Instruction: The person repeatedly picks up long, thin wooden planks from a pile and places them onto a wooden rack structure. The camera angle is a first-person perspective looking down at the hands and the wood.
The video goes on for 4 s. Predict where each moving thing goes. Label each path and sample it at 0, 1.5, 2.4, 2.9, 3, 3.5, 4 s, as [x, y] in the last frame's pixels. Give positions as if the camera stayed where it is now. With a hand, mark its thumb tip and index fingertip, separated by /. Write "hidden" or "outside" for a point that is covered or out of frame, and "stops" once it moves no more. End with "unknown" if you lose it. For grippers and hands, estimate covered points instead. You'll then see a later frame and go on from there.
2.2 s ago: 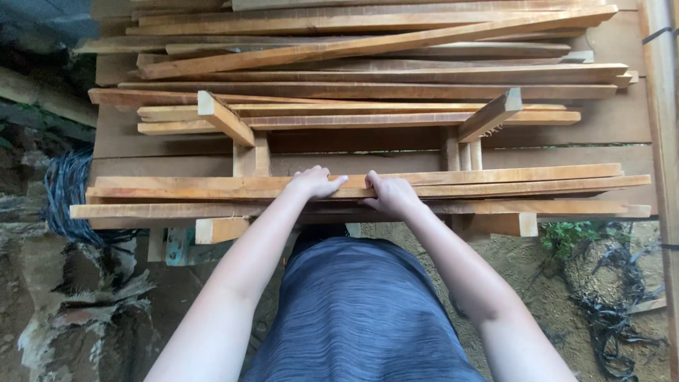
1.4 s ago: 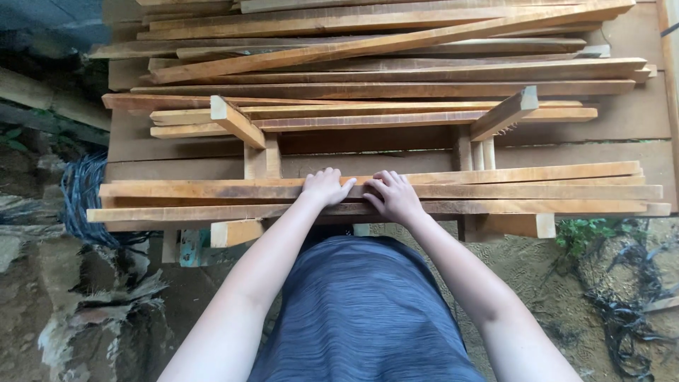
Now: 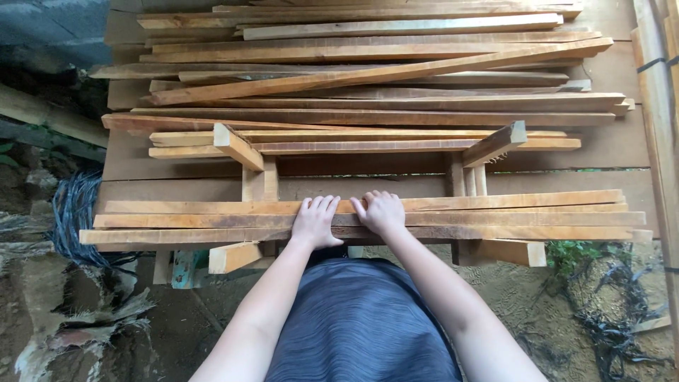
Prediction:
long pale brown wooden plank: [334, 68] [333, 71] [344, 71] [366, 40] [369, 34] [367, 171] [361, 209]
left hand: [338, 242]/[337, 198] [317, 86]/[304, 82] [327, 94]/[306, 87] [322, 75]/[315, 49] [328, 71]/[316, 46] [344, 183]/[332, 167] [340, 218]/[331, 201]
right hand: [355, 202]/[366, 202] [378, 76]/[388, 77] [376, 90]/[396, 82] [416, 66]/[421, 41] [416, 66]/[425, 27] [402, 183]/[407, 163] [384, 217]/[389, 200]

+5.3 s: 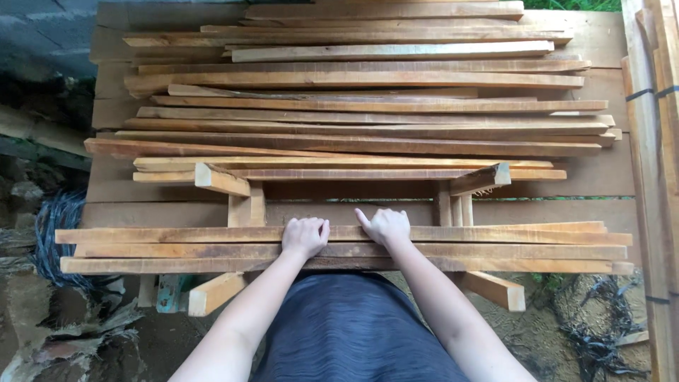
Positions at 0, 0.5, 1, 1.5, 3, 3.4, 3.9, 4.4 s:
long pale brown wooden plank: [345, 233] [346, 233] [345, 240] [339, 244] [341, 239] [344, 241] [346, 239] [345, 207]
wooden plank with dark stain: [350, 250] [350, 250] [350, 250] [350, 250] [347, 254] [350, 256] [351, 253] [348, 220]
wooden plank with dark edge: [339, 263] [339, 263] [339, 263] [339, 263] [336, 270] [339, 271] [340, 269] [338, 234]
orange wooden plank: [350, 237] [350, 237] [350, 237] [350, 237] [350, 237] [350, 241] [351, 247] [348, 215]
left hand: [326, 224]/[320, 233] [329, 219]/[320, 227] [340, 231]/[320, 232] [341, 235]/[322, 242] [330, 275]/[326, 230] [339, 272]/[327, 233] [286, 247]/[289, 257] [276, 207]/[288, 221]
right hand: [356, 211]/[380, 226] [356, 238]/[369, 234] [359, 250]/[368, 235] [351, 251]/[359, 236] [351, 278]/[354, 231] [353, 271]/[358, 243] [441, 253]/[418, 254] [432, 215]/[415, 220]

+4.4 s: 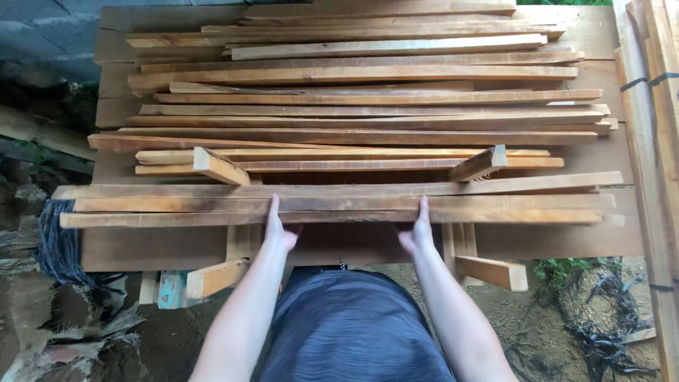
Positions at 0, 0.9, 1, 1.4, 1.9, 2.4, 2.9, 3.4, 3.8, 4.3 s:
long pale brown wooden plank: [342, 191] [341, 184] [339, 185] [343, 184] [345, 184] [342, 185] [352, 190] [366, 205] [383, 200] [397, 197]
wooden plank with dark stain: [345, 204] [344, 196] [342, 197] [347, 198] [347, 196] [344, 197] [353, 202] [362, 218] [378, 213] [391, 209]
wooden plank with dark edge: [334, 216] [333, 209] [331, 210] [336, 210] [336, 209] [333, 209] [346, 216] [359, 233] [375, 227] [387, 224]
left hand: [273, 190]/[286, 206] [315, 222]/[307, 176] [313, 222]/[308, 175] [313, 223]/[308, 176] [315, 222]/[311, 176] [313, 221]/[312, 175] [321, 227]/[318, 181] [422, 230]/[399, 190] [447, 218]/[417, 188] [464, 219]/[430, 187]
right hand: [428, 197]/[412, 205] [370, 220]/[377, 176] [371, 220]/[374, 175] [373, 220]/[375, 177] [374, 219]/[376, 174] [374, 221]/[379, 176] [434, 191]/[446, 163] [506, 218]/[518, 192] [520, 215]/[529, 192] [551, 216]/[563, 199]

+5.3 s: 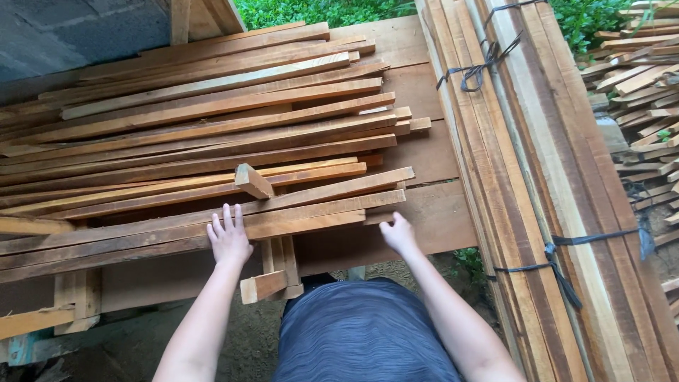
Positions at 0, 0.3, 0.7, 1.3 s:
wooden plank with dark stain: [182, 232] [183, 229] [168, 231] [166, 231]
right hand: [382, 224]/[394, 214] [376, 214]/[391, 207] [360, 209]/[366, 200] [391, 202]/[403, 190]

